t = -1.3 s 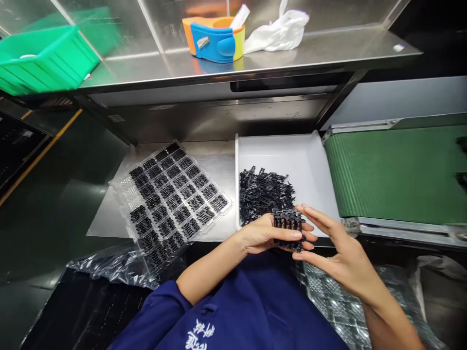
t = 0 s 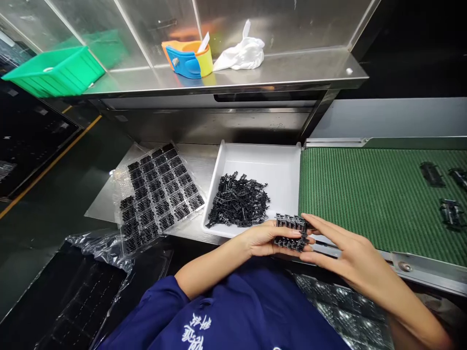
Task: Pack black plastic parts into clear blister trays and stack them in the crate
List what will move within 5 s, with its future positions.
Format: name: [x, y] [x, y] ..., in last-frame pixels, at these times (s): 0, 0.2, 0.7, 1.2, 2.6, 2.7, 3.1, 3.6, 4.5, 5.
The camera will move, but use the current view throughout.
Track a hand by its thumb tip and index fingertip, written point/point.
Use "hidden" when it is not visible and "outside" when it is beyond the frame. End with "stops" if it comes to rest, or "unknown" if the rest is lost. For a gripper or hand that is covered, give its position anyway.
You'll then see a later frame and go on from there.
stack of black plastic parts: [290, 232] [290, 232] [293, 230] [293, 226] [290, 224] [289, 224] [287, 221] [284, 221] [177, 211] [138, 205]
left hand: [301, 236]/[309, 234] [299, 237]/[306, 232] [306, 237]/[309, 229] [310, 235]/[309, 224] [305, 238]/[302, 226] [304, 237]/[301, 226] [304, 240]/[299, 228] [302, 240]/[295, 229] [160, 216]/[179, 205] [94, 226]/[118, 217]
right hand: [304, 246]/[300, 215] [303, 247]/[300, 212] [301, 243]/[300, 208] [301, 241]/[305, 207] [300, 219]/[314, 195] [297, 219]/[312, 191] [298, 217]/[308, 194] [291, 216]/[299, 194] [177, 212]/[184, 210] [126, 204]/[134, 204]

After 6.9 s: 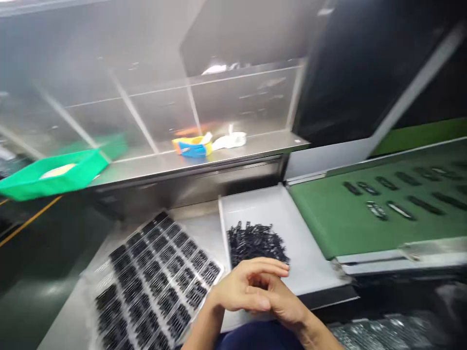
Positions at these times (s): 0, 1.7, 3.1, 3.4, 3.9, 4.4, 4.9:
stack of black plastic parts: hidden [266, 226] [301, 254] [314, 250] [283, 265] [204, 284] [254, 278]
left hand: [272, 315]/[287, 272] [277, 226]/[270, 220] [300, 249]/[294, 240] [312, 245]/[310, 238] [283, 261]/[291, 261] [202, 280]/[207, 275] [252, 272]/[256, 269]

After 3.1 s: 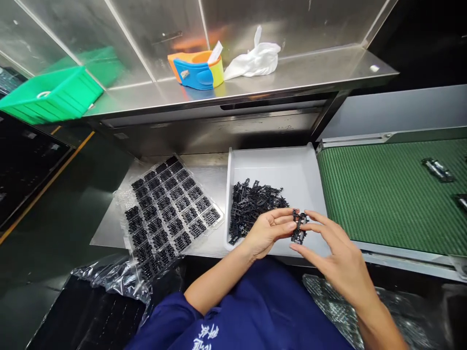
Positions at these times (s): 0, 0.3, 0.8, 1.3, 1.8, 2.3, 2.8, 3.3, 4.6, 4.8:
stack of black plastic parts: [298, 227] [317, 228] [274, 232] [195, 227] [240, 235] [271, 241] [258, 242] [214, 231] [254, 247] [245, 247]
left hand: [299, 224]/[297, 211] [317, 224]/[318, 214] [273, 232]/[284, 230] [193, 224]/[199, 220] [238, 230]/[245, 227] [271, 236]/[278, 234] [258, 242]/[269, 239] [217, 227]/[221, 225] [256, 246]/[264, 244] [247, 247]/[255, 246]
right hand: [296, 242]/[300, 228] [316, 247]/[324, 222] [275, 250]/[276, 224] [225, 253]/[229, 244] [260, 231]/[263, 224] [275, 262]/[276, 248] [260, 261]/[266, 230] [266, 237]/[269, 236] [261, 266]/[263, 266] [250, 266]/[254, 267]

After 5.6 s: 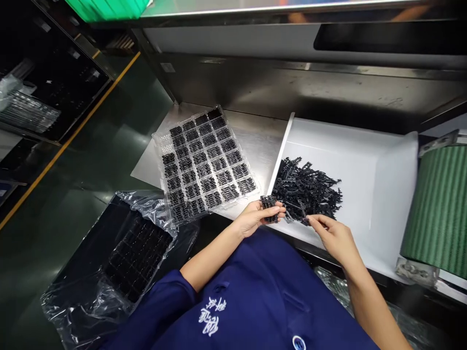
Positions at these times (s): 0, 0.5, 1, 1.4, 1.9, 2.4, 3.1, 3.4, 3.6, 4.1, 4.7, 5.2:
stack of black plastic parts: [269, 208] [316, 222] [313, 222] [309, 230] [312, 232] [299, 232] [251, 206] [278, 220] [294, 226] [305, 236] [299, 233] [275, 218]
left hand: [283, 210]/[282, 206] [335, 228]/[328, 220] [330, 239]/[321, 225] [319, 227]/[318, 229] [325, 238]/[330, 233] [314, 239]/[318, 231] [261, 203]/[261, 198] [291, 219]/[289, 213] [308, 231]/[306, 222] [318, 240]/[318, 233] [312, 236]/[314, 228] [288, 221]/[291, 216]
right hand: [308, 218]/[304, 223] [333, 233]/[325, 238] [335, 233]/[330, 223] [319, 249]/[313, 235] [318, 253]/[335, 225] [307, 250]/[317, 222] [290, 220]/[297, 228] [304, 228]/[310, 235] [303, 241]/[314, 251] [314, 255]/[328, 245] [303, 251]/[314, 228] [296, 180]/[301, 182]

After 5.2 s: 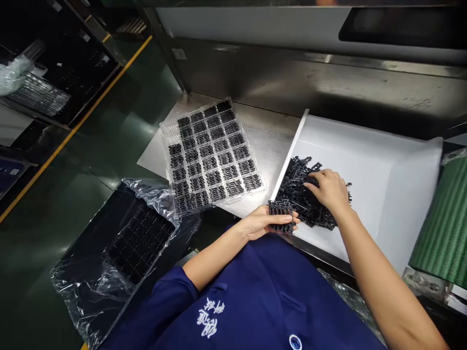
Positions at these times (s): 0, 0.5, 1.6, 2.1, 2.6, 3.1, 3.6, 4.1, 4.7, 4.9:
stack of black plastic parts: [281, 216] [300, 215] [282, 214] [212, 196] [160, 173] [171, 143] [170, 135] stops
left hand: [295, 219]/[297, 215] [309, 209]/[311, 209] [296, 222]/[308, 212] [228, 206]/[226, 179] [154, 181]/[160, 172] [152, 200]/[157, 198] [161, 188]/[167, 183] [276, 162]/[277, 161] outside [424, 205]/[425, 209]
right hand: [304, 179]/[308, 181] [331, 217]/[328, 199] [299, 231]/[306, 192] [224, 194]/[218, 192] [169, 165]/[177, 172] [174, 147]/[172, 141] [164, 150]/[167, 134] outside outside outside

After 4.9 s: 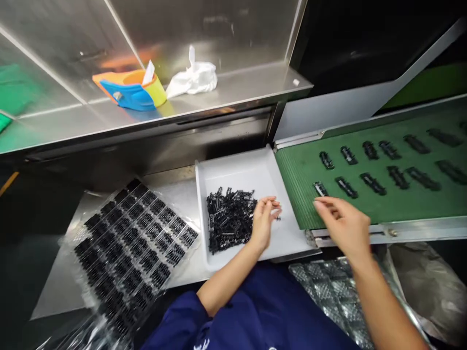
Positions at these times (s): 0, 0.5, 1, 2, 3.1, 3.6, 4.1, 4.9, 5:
small stack of black plastic parts: [284, 224] [271, 215] [260, 208] [226, 265] [276, 233] [262, 222] [262, 217] [291, 243] [291, 243]
black plastic part: [321, 191] [322, 197] [280, 223] hidden hidden hidden hidden hidden hidden
black plastic part: hidden hidden hidden hidden [313, 170] [306, 168] [259, 219] hidden hidden
left hand: [269, 203]/[276, 202] [277, 190]/[273, 184] [267, 210]/[262, 208] [223, 259]/[244, 260] [281, 232]/[291, 236] [267, 225]/[275, 222] [267, 221]/[272, 213] [300, 251]/[304, 241] [301, 250]/[303, 240]
right hand: [317, 205]/[314, 202] [320, 201]/[321, 200] [295, 229]/[297, 219] [231, 256]/[229, 245] [275, 247]/[273, 214] [296, 178]/[301, 175] [275, 228]/[272, 215] [313, 210]/[315, 199] [324, 197]/[328, 197]

